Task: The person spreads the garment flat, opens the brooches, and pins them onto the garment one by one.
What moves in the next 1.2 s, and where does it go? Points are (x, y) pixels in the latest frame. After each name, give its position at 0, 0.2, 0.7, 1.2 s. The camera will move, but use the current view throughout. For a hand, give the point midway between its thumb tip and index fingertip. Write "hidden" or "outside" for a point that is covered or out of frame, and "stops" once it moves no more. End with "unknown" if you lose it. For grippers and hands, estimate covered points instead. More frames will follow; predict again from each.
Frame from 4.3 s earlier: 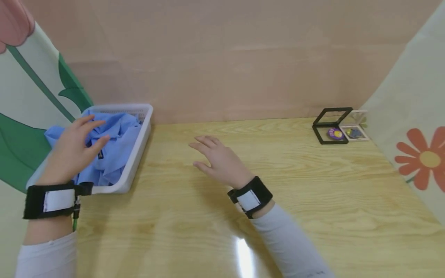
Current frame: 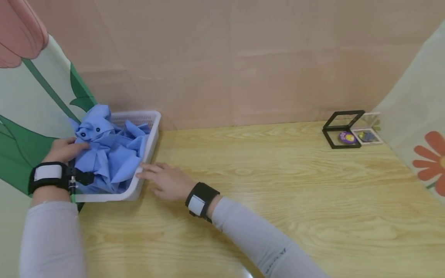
light blue button-up shirt: (110, 153) (106, 149) (95, 135) hidden
left hand: (93, 140) (85, 135) (74, 112) unknown
right hand: (155, 181) (156, 181) (157, 162) unknown

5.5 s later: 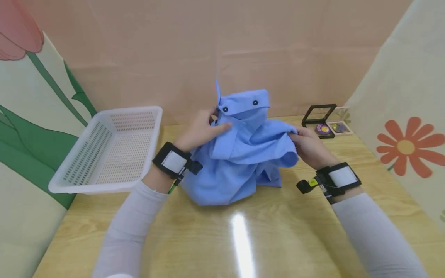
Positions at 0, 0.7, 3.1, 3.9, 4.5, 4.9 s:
light blue button-up shirt: hidden (235, 171) (253, 165) (252, 168) stops

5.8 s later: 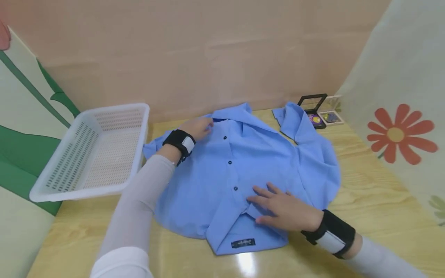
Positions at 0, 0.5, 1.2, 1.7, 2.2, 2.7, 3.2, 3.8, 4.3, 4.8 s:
light blue button-up shirt: (240, 171) (239, 173) (234, 178) (226, 182) (225, 182) (226, 182) (230, 179) (231, 176) stops
left hand: (223, 131) (234, 136) (225, 142) (215, 145) (207, 147) (202, 139) (203, 146) (199, 151) (198, 157) (189, 155)
right hand: (265, 204) (302, 178) (284, 191) (279, 187) (287, 173) (271, 188) (275, 184) (280, 166) (282, 154) (286, 162)

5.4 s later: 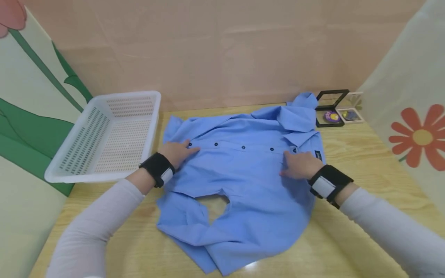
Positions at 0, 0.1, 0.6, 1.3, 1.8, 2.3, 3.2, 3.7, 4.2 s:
light blue button-up shirt: (243, 166) (243, 166) (248, 162) (251, 157) (252, 158) (251, 158) (261, 168) (265, 166) (269, 174)
left hand: (200, 155) (200, 158) (204, 162) (216, 176) (207, 169) (215, 180) (255, 208) (276, 215) (275, 163)
right hand: (294, 167) (294, 164) (290, 145) (285, 131) (286, 136) (276, 140) (276, 136) (271, 134) unknown

